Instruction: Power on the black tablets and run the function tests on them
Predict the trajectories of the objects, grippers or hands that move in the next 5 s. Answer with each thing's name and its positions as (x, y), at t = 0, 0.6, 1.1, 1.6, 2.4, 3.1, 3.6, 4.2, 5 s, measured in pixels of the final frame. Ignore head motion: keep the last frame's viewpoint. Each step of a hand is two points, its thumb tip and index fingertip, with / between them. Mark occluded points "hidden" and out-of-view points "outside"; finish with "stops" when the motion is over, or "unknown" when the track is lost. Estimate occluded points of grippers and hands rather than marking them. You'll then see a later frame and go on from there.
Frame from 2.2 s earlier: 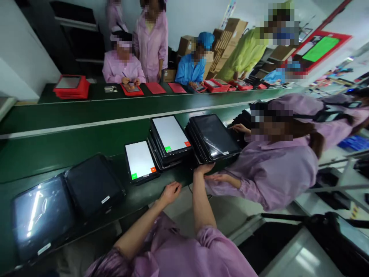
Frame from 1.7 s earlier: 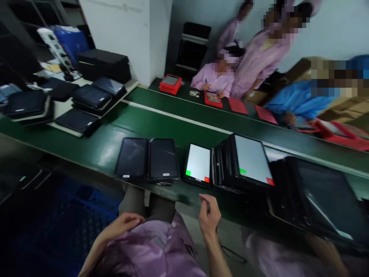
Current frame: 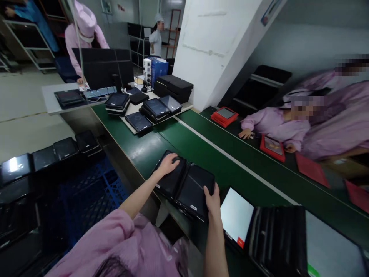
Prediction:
left hand: (178, 161)/(179, 157) (157, 162)/(164, 167) (159, 162)/(159, 162) unknown
right hand: (205, 185)/(214, 183) (203, 210)/(203, 205) (201, 212)/(205, 203) (201, 206)/(205, 196) (192, 216)/(190, 205) (192, 210)/(191, 200) (192, 209)/(190, 198) (183, 199)/(185, 190) (193, 204)/(193, 196)

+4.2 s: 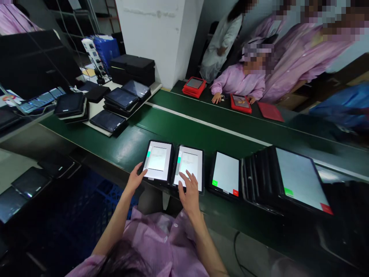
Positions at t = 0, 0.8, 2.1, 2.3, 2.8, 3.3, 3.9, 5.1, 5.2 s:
left hand: (146, 169)/(143, 162) (148, 162)/(144, 155) (142, 157)/(143, 161) (142, 157)/(144, 160) (142, 157)/(144, 160) (157, 149)/(148, 143) (165, 152)/(152, 140) (151, 159)/(144, 154) (152, 159)/(145, 154)
right hand: (180, 182)/(179, 173) (190, 182)/(188, 176) unknown

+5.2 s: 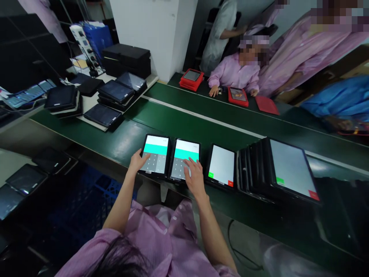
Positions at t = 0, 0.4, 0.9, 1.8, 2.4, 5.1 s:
left hand: (150, 153)/(142, 148) (147, 152)/(142, 148) (154, 147)/(145, 140) (162, 146)/(148, 135) (145, 138)/(149, 144) (148, 139)/(149, 143)
right hand: (185, 167)/(182, 160) (180, 166)/(176, 160) (197, 163)/(195, 156) (194, 162)/(193, 156) (199, 157)/(203, 149) (193, 149)/(199, 143)

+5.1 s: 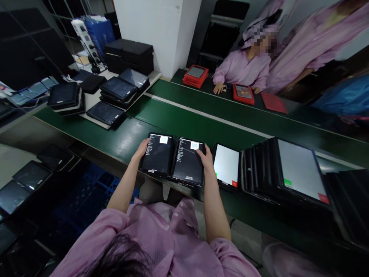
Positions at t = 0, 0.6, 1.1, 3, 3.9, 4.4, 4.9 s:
black tablet with turquoise wallpaper: (157, 154) (158, 153) (157, 154) (159, 149) (189, 159) (190, 158) (223, 161)
left hand: (151, 137)/(151, 141) (150, 133)/(153, 139) (149, 135)/(153, 141) (154, 138)/(149, 129) (175, 151)/(172, 149) (173, 150)/(171, 146) (207, 151)/(204, 144)
right hand: (197, 149)/(203, 143) (198, 144)/(201, 139) (199, 145)/(203, 140) (209, 161)/(207, 155) unknown

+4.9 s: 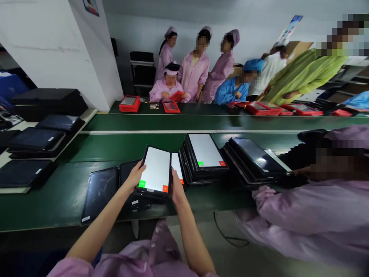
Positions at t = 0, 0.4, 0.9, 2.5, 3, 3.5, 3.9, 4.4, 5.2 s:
black tablet with turquoise wallpaper: (156, 170) (168, 162) (172, 165) stops
black tablet with road wallpaper: (128, 175) (128, 175) (128, 175) (130, 185) (126, 185) (124, 185) (125, 184) (112, 187) (115, 185)
left hand: (145, 166)/(144, 161) (159, 159)/(156, 156) (165, 166)/(163, 162) (87, 186)/(94, 188) (89, 201)/(92, 195) (90, 196)/(93, 191) (99, 191)/(89, 189) (85, 199)/(92, 195) (98, 211)/(89, 198)
right hand: (175, 169)/(166, 165) (185, 195)/(179, 191) (164, 205)/(158, 204) (145, 178)/(148, 170) (147, 183)/(149, 177) (136, 190)/(145, 170) (147, 186)/(152, 175) (134, 199)/(132, 191) (137, 204)/(132, 199)

